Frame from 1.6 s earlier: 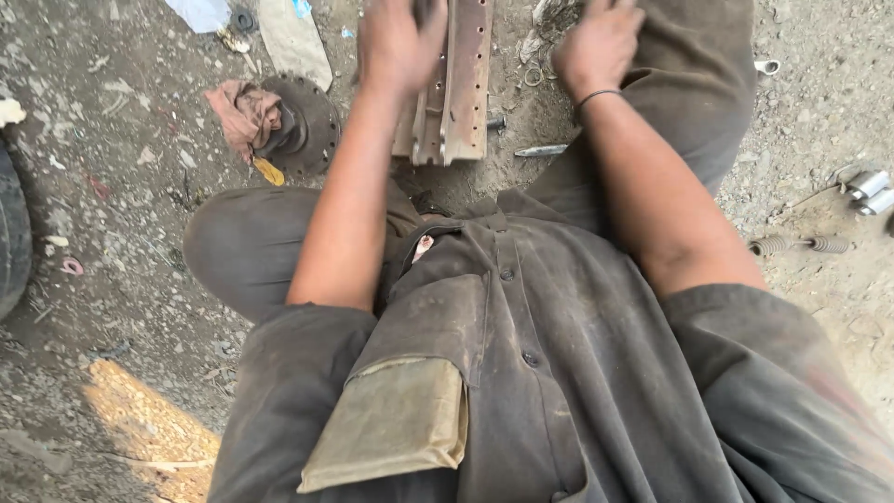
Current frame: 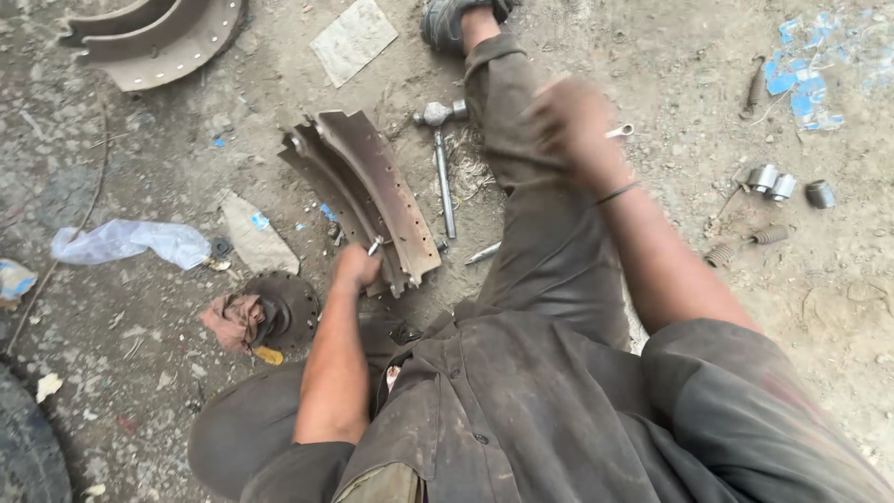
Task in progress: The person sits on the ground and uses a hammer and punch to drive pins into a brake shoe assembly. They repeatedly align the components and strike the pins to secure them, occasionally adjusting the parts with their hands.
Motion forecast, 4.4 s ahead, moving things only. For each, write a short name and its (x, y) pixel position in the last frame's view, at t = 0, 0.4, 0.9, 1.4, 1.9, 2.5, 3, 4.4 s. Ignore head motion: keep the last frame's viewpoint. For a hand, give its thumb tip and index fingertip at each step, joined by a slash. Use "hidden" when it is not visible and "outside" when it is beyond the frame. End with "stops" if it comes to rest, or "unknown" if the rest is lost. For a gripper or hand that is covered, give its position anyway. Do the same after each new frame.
rusty brake shoe with empty holes: (366, 196) (374, 173) (376, 168) (340, 191) (354, 198) (685, 40) (745, 67) (749, 91)
steel punch: (373, 249) (354, 248) (389, 254) (367, 267) (378, 244) (587, 15) (503, 147) (470, 120)
left hand: (382, 256)/(367, 257) (372, 244)/(355, 258) (401, 252)/(395, 263) (346, 237)/(360, 237) (363, 211)/(367, 212) (600, 60)/outside (520, 157)/(518, 133) (493, 118)/(491, 113)
right hand: (538, 103)/(544, 104) (427, 204)/(441, 213) (436, 219)/(442, 226) (411, 212)/(424, 191) (417, 215)/(422, 213) (719, 95)/(729, 75) (744, 128)/(747, 134) (735, 134)/(778, 89)

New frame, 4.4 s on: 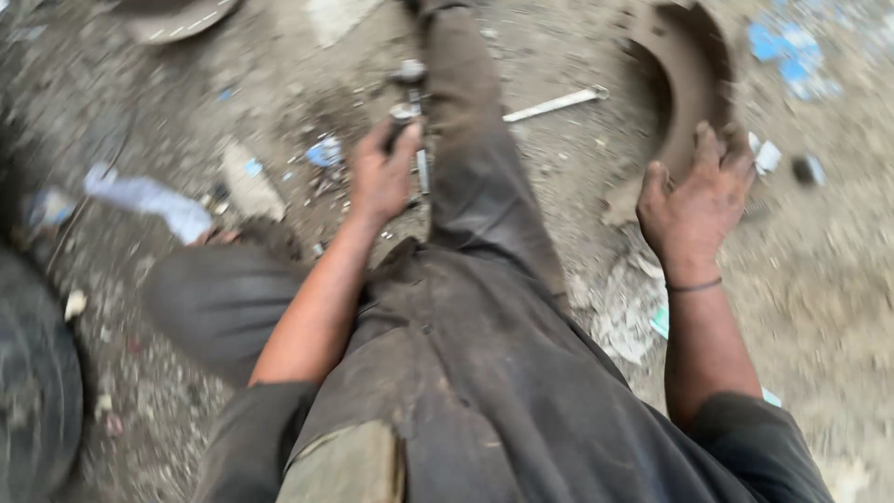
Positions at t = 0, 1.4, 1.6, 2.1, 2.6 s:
brake shoe with riveted lining: (175, 17) hidden hidden outside outside
steel punch: (397, 129) hidden hidden (171, 106) (173, 69)
right hand: (642, 169)/(679, 131) (419, 214)/(436, 216) (417, 213)/(436, 213) (411, 199)/(430, 198) (402, 208)/(422, 207)

